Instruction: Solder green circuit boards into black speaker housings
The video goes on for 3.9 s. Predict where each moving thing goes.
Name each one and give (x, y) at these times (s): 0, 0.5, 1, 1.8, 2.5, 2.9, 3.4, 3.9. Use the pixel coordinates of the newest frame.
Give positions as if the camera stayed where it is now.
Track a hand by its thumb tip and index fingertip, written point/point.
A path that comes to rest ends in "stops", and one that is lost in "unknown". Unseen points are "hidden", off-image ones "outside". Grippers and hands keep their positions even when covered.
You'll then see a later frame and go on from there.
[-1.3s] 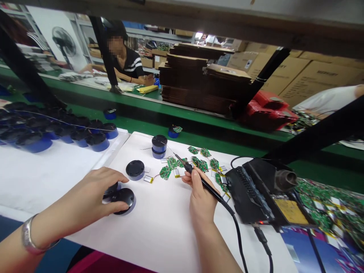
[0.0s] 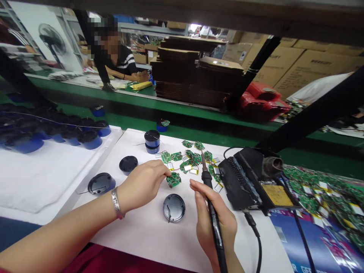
black soldering iron: (213, 212) (212, 220) (222, 218) (206, 232) (217, 234) stops
round black speaker housing: (174, 208) (174, 208) (178, 208) (181, 206) stops
green circuit board with battery: (173, 180) (181, 200) (198, 192) (184, 210) (182, 212) (186, 213) stops
left hand: (163, 174)/(168, 178) (173, 187)/(182, 191) (178, 225)/(177, 204) (183, 209)/(187, 214) (186, 211)/(191, 215) stops
right hand: (198, 196)/(195, 183) (193, 199)/(192, 188) (206, 196)/(211, 188) (191, 218)/(194, 210) (196, 216)/(200, 208) (199, 216)/(203, 206) stops

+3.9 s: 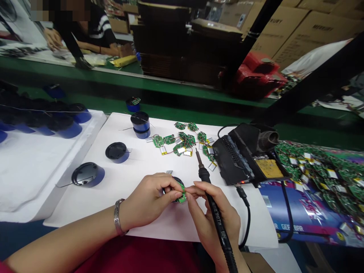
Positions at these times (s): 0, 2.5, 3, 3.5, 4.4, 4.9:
black soldering iron: (214, 209) hidden hidden (235, 222) (206, 218) (196, 218)
green circuit board with battery: (180, 194) (182, 192) (182, 191) (182, 192) (179, 191) (174, 189)
left hand: (180, 192)/(183, 197) (174, 197)/(177, 204) (174, 196)/(176, 204) (173, 196)/(177, 205) (172, 197)/(176, 206) (164, 197)/(167, 205)

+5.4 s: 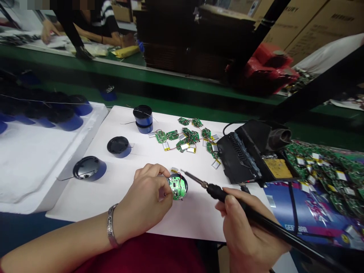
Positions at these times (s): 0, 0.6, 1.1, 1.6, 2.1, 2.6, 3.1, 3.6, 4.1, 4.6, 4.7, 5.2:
black soldering iron: (242, 209) (238, 219) (236, 218) (239, 215) (206, 216) (201, 217) (202, 218) (217, 218) (216, 214) (216, 207) (215, 205) (218, 204)
round black speaker housing: (178, 185) (178, 184) (178, 185) (178, 185) (177, 185) (177, 185) (176, 185) (179, 189) (189, 102) (161, 92) stops
round black speaker housing: (119, 146) (119, 146) (119, 146) (119, 146) (119, 146) (119, 146) (119, 146) (119, 146) (119, 146) (119, 146) (119, 146) (134, 162)
green circuit board with battery: (177, 187) (176, 186) (176, 186) (177, 187) (177, 187) (176, 187) (177, 186) (182, 190) (191, 100) (167, 88) stops
left hand: (165, 194)/(169, 202) (166, 192)/(169, 201) (165, 194)/(170, 201) (165, 192)/(170, 201) (167, 191)/(170, 201) (167, 196)/(174, 197) (169, 199)/(178, 203) (186, 210)/(186, 173) (180, 115)/(188, 97) (175, 91)/(172, 73) (167, 89)/(162, 76) (131, 163)/(138, 148)
right hand: (225, 198)/(225, 190) (219, 207)/(227, 212) (214, 206)/(225, 214) (221, 199)/(230, 207) (196, 203)/(186, 191) (187, 202)/(186, 193) (187, 203)/(186, 194) (196, 200)/(203, 194) (199, 198)/(205, 191) (201, 197)/(205, 189) (200, 197)/(204, 188) (201, 199)/(203, 191)

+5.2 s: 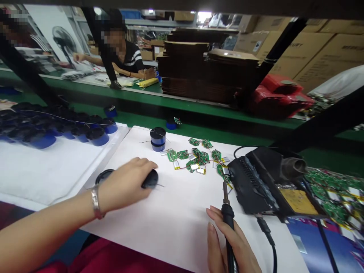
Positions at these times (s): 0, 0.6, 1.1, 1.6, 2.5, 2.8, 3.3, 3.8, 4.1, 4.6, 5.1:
black soldering iron: (229, 235) (239, 249) (236, 234) (243, 234) (215, 237) (205, 239) (218, 240) (226, 241) (230, 241) stops
round black speaker housing: (148, 179) (183, 205) (183, 205) (183, 205) (181, 207) (183, 204) stops
green circuit board with battery: (192, 165) (188, 170) (192, 204) (198, 200) (187, 203) (186, 207) (186, 205) stops
left hand: (145, 179)/(152, 165) (186, 171)/(182, 169) (182, 182)/(187, 199) (183, 180)/(192, 191) (178, 209)/(183, 211) (185, 206)/(190, 208) (188, 208)/(193, 212) (188, 213)/(191, 220) (188, 213)/(192, 218) stops
right hand: (211, 227)/(213, 217) (219, 235)/(220, 222) (214, 209)/(215, 196) (209, 209)/(218, 202) (194, 216)/(200, 211) (189, 220)/(190, 212) (197, 217)/(197, 210) (202, 220)/(203, 212) (202, 218)/(205, 209) stops

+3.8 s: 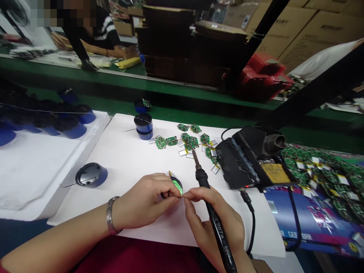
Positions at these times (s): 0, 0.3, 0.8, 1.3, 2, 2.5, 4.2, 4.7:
left hand: (177, 196)/(181, 202) (178, 196)/(182, 200) (179, 197)/(183, 202) (180, 196)/(184, 201) (179, 197)/(183, 200) (180, 195)/(182, 200) (170, 196)/(173, 204) (170, 196)/(174, 205)

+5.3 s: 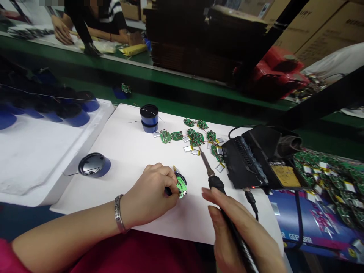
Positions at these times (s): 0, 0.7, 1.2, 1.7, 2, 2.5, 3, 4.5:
black soldering iron: (227, 216) (201, 216) (202, 216) (241, 214) (234, 218) (231, 217) (228, 217) (205, 214)
left hand: (174, 192)/(178, 200) (170, 191)/(173, 198) (167, 192)/(169, 200) (165, 194)/(168, 200) (166, 195)/(168, 200) (165, 195)/(167, 201) (164, 194)/(165, 201) (172, 195)/(170, 199)
right hand: (212, 209)/(208, 195) (186, 202)/(185, 190) (189, 199)/(192, 186) (226, 200)/(234, 205) (217, 206)/(227, 215) (214, 205)/(223, 213) (211, 204)/(219, 214) (193, 197)/(190, 187)

